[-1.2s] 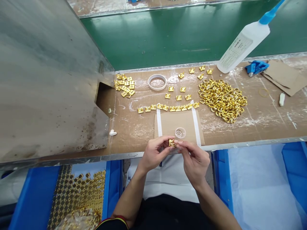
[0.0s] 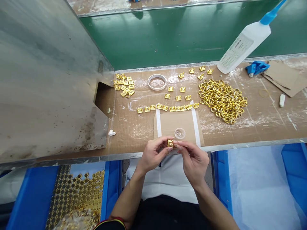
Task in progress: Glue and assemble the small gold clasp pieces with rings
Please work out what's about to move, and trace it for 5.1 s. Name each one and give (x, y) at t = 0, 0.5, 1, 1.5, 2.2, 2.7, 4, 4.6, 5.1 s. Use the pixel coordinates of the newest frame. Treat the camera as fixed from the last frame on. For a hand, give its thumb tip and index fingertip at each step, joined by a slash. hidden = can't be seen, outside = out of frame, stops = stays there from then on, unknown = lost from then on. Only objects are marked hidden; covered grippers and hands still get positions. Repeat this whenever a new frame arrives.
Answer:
thin glue applicator stick: (177, 144) (176, 144) (177, 145) (183, 132) (185, 132) (181, 142) (178, 145) stops
right hand: (178, 145)/(176, 143) (178, 144)/(176, 143) (179, 144)/(175, 143) (190, 132)/(183, 131) (189, 130)/(184, 131) (188, 138)/(182, 139) (182, 142)/(176, 143) stops

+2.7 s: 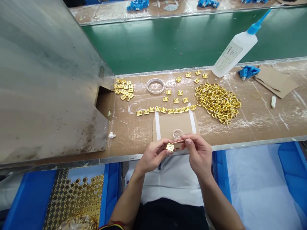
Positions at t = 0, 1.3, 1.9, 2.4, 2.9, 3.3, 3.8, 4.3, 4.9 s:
right hand: (186, 137)/(181, 139) (181, 142)/(175, 143) (180, 142)/(174, 144) (181, 142)/(175, 143) (181, 142)/(177, 143) (181, 141)/(176, 143) (181, 141)/(177, 143) (181, 143)/(175, 144) (181, 143)/(174, 145)

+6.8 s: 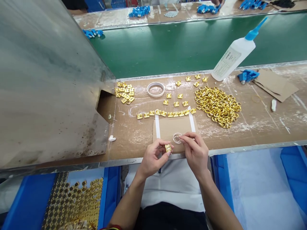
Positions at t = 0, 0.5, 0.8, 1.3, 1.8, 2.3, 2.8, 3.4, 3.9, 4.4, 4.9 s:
thin glue applicator stick: (181, 139) (182, 137) (185, 138) (176, 149) stops
right hand: (185, 139)/(177, 138) (188, 136)/(183, 137) (192, 138)/(187, 137) (181, 148)/(176, 147) (179, 148)/(174, 147) stops

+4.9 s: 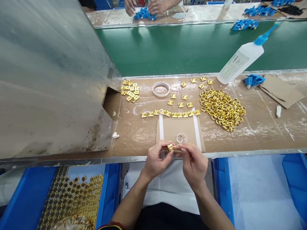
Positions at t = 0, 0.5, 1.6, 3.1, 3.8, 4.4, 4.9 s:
thin glue applicator stick: (178, 148) (177, 148) (178, 149) (178, 150) (185, 140) (192, 139) (181, 148)
right hand: (183, 148)/(177, 147) (184, 149)/(178, 148) (183, 149)/(178, 148) (185, 149)/(179, 149) (187, 138)/(180, 138) (199, 137)/(193, 137) (186, 148)/(181, 146)

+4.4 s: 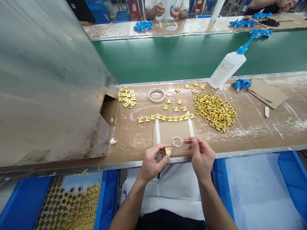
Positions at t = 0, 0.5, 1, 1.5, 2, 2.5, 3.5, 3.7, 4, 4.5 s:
square gold clasp piece: (168, 151) (168, 150) (168, 150) (168, 150) (168, 149) (165, 149) outside outside outside outside
thin glue applicator stick: (187, 141) (176, 150) (176, 150) (175, 150) (174, 150) (181, 140) hidden hidden hidden hidden
left hand: (169, 154)/(171, 147) (169, 154)/(171, 147) (169, 154)/(171, 147) (169, 154)/(170, 147) (169, 154)/(170, 147) (166, 152)/(167, 147) outside outside outside outside
right hand: (193, 138)/(187, 139) (181, 149)/(176, 148) (179, 149)/(174, 149) (179, 150)/(173, 149) (178, 151)/(173, 150) (185, 139)/(179, 139) outside outside outside outside/(14, 144)

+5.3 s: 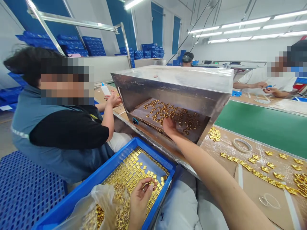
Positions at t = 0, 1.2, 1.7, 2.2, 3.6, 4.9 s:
square gold clasp piece: (153, 183) (245, 194) (246, 185) (247, 187) (246, 190) (234, 189)
gold ring: hidden (259, 200) (261, 192) (253, 189) (249, 191) (238, 186)
left hand: (153, 184)/(151, 181) (247, 197)/(242, 190) (248, 187)/(243, 182) (251, 192)/(246, 186) (250, 196)/(248, 192) (245, 191)/(225, 191)
right hand: (158, 125)/(161, 124) (261, 195)/(253, 195) (265, 190)/(254, 187) (253, 190)/(252, 186) (252, 192)/(250, 195) (246, 191)/(242, 188)

